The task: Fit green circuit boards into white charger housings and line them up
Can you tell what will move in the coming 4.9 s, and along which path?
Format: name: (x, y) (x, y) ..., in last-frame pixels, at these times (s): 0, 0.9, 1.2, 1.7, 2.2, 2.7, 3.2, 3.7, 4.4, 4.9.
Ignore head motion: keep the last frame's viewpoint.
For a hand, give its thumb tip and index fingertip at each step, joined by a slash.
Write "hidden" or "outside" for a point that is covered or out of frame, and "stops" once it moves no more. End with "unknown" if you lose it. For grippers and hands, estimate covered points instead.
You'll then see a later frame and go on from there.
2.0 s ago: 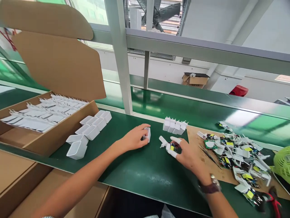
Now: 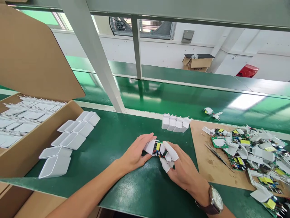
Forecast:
white charger housing: (150, 147) (151, 147) (152, 148) (160, 152) (155, 152) (157, 150) (157, 150) (154, 151) (154, 152) (157, 153)
green circuit board with plug cap: (158, 148) (160, 148) (160, 148) (157, 145) (152, 147) (149, 147) (149, 148) (151, 139) (155, 138) (151, 149)
left hand: (152, 153)/(154, 136) (155, 153)/(156, 135) (156, 153)/(157, 135) (155, 155)/(157, 136) (154, 158)/(151, 132) (154, 155)/(149, 131) (152, 152)/(151, 134) (156, 159)/(150, 131) (159, 166)/(155, 141) (155, 156)/(152, 145)
right hand: (167, 157)/(162, 142) (168, 158)/(164, 140) (168, 159)/(164, 141) (169, 154)/(163, 145) (162, 157)/(155, 149) (161, 156)/(153, 147) (160, 157)/(154, 146) (160, 152)/(156, 144) (160, 149)/(157, 149) (152, 163)/(158, 136)

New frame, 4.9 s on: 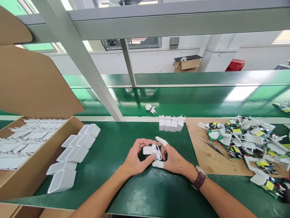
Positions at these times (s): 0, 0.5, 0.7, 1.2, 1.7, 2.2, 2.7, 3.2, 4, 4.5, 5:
white charger housing: (156, 153) (158, 154) (159, 152) (154, 141) (156, 125) stops
green circuit board with plug cap: (151, 150) (157, 152) (159, 149) hidden hidden hidden hidden hidden hidden hidden hidden
white charger housing: (62, 181) (62, 181) (62, 181) (62, 181) (62, 181) (62, 181) (62, 181) (83, 181) (150, 146) (149, 148) (151, 149)
green circuit board with plug cap: (150, 108) (150, 108) (150, 108) (150, 108) (143, 116) (136, 123) (155, 165) (154, 163) (164, 142) (155, 147) (157, 148)
left hand: (155, 156)/(150, 146) (157, 165)/(157, 160) (161, 161)/(159, 156) (155, 145)/(156, 140) (148, 109)/(148, 113) (135, 110)/(133, 116) (136, 154)/(138, 144) (81, 189)/(77, 190) (153, 154)/(148, 133) (152, 154)/(149, 134) (153, 154)/(151, 135)
right hand: (154, 164)/(156, 138) (154, 164)/(155, 138) (154, 163)/(156, 137) (156, 160)/(158, 135) (158, 158)/(155, 139) (160, 151)/(158, 135) (166, 157)/(160, 146) (162, 166)/(153, 153) (170, 149)/(167, 136) (165, 156)/(160, 141) (166, 156)/(160, 140)

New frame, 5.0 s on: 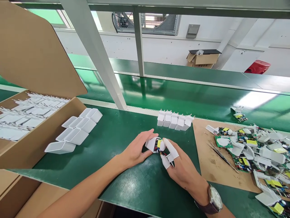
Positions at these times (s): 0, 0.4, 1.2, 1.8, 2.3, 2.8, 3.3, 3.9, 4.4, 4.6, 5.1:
white charger housing: (151, 144) (152, 145) (152, 147) (154, 147) (153, 149) (153, 147) (154, 147) (155, 151) (159, 151) stops
green circuit board with plug cap: (159, 145) (159, 145) (149, 150) (148, 143) (148, 147) (148, 146) (149, 147) (159, 138) (158, 145) stops
left hand: (153, 150)/(154, 130) (155, 151)/(155, 130) (150, 153)/(155, 142) (154, 153)/(150, 127) (153, 149)/(156, 140) (149, 145)/(154, 139) (151, 155)/(152, 134) (159, 169)/(155, 138) (157, 158)/(162, 151) (156, 155)/(161, 151) (157, 156)/(155, 152)
right hand: (167, 155)/(164, 138) (167, 155)/(164, 138) (160, 156)/(153, 146) (160, 154)/(152, 148) (161, 153)/(154, 143) (160, 153)/(155, 142) (158, 153)/(153, 143) (160, 147)/(152, 147) (156, 159)/(159, 134) (155, 159)/(158, 135) (154, 160)/(158, 135)

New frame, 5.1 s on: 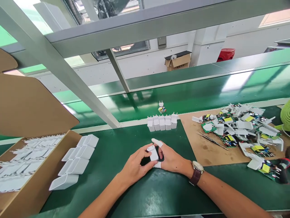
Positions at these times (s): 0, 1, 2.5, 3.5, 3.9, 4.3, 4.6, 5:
white charger housing: (154, 154) (145, 126) stops
white charger housing: (64, 182) hidden (72, 191) (142, 141) (142, 141) (145, 146) (149, 145) (146, 147)
green circuit board with plug cap: (162, 110) (152, 109) (143, 161) (147, 158) (150, 156) (157, 145) (156, 143) (152, 147)
left hand: (153, 160)/(150, 156) (149, 113)/(145, 108) (70, 193)/(67, 194) (152, 163)/(148, 154) (143, 151)/(139, 137) (149, 156)/(142, 134) (153, 154)/(151, 139) (150, 150)/(149, 138)
right hand: (153, 165)/(152, 141) (154, 161)/(149, 147) (151, 168)/(144, 162) (157, 158)/(151, 146) (160, 161)/(151, 149) (165, 149)/(159, 137) (165, 148)/(159, 137) (165, 153)/(156, 142)

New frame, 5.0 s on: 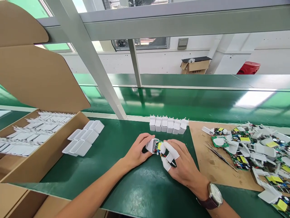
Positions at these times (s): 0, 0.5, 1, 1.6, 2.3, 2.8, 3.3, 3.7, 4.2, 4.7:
white charger housing: (151, 145) (152, 147) (152, 148) (152, 148) (155, 151) (157, 152) (157, 148) (162, 149) (158, 151) (157, 150)
green circuit board with plug cap: (158, 147) (158, 147) (158, 148) (158, 148) (160, 153) (154, 145) (161, 143) (156, 149) (156, 149) (153, 148)
left hand: (154, 149)/(156, 136) (154, 150)/(157, 138) (154, 151)/(158, 138) (155, 151)/(158, 138) (158, 157)/(160, 142) (153, 154)/(154, 135) (157, 166)/(146, 131) (158, 165)/(148, 132) (153, 153)/(158, 149) (151, 152)/(151, 150)
right hand: (169, 156)/(164, 143) (168, 156)/(162, 142) (169, 156)/(163, 140) (169, 156)/(163, 140) (164, 160)/(161, 144) (163, 158)/(156, 148) (164, 156)/(156, 148) (165, 156)/(157, 150) (164, 157)/(157, 148) (162, 156)/(156, 149)

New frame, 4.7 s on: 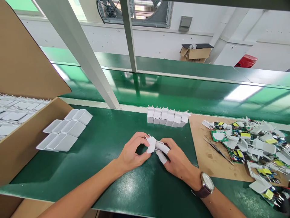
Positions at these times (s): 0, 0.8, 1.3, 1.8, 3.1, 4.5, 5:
white charger housing: (155, 145) (159, 154) (158, 152) (157, 153) (140, 114) (143, 114) (143, 114)
green circuit board with plug cap: (151, 144) (159, 139) (160, 137) (152, 147) hidden hidden hidden
white charger housing: (71, 114) (71, 114) (71, 114) (71, 114) (71, 114) (147, 139) (146, 142)
green circuit board with plug cap: (219, 136) (219, 136) (219, 136) (219, 136) (219, 136) hidden (183, 140)
left hand: (149, 148)/(149, 147) (162, 161)/(159, 142) (162, 163)/(159, 141) (154, 158)/(156, 148) (146, 117)/(143, 113) (152, 148)/(151, 139) (150, 148)/(152, 141)
right hand: (160, 152)/(154, 145) (162, 145)/(151, 150) (162, 144)/(154, 146) (154, 162)/(160, 132) (153, 161)/(153, 138) (210, 126)/(206, 124) (195, 133)/(190, 128)

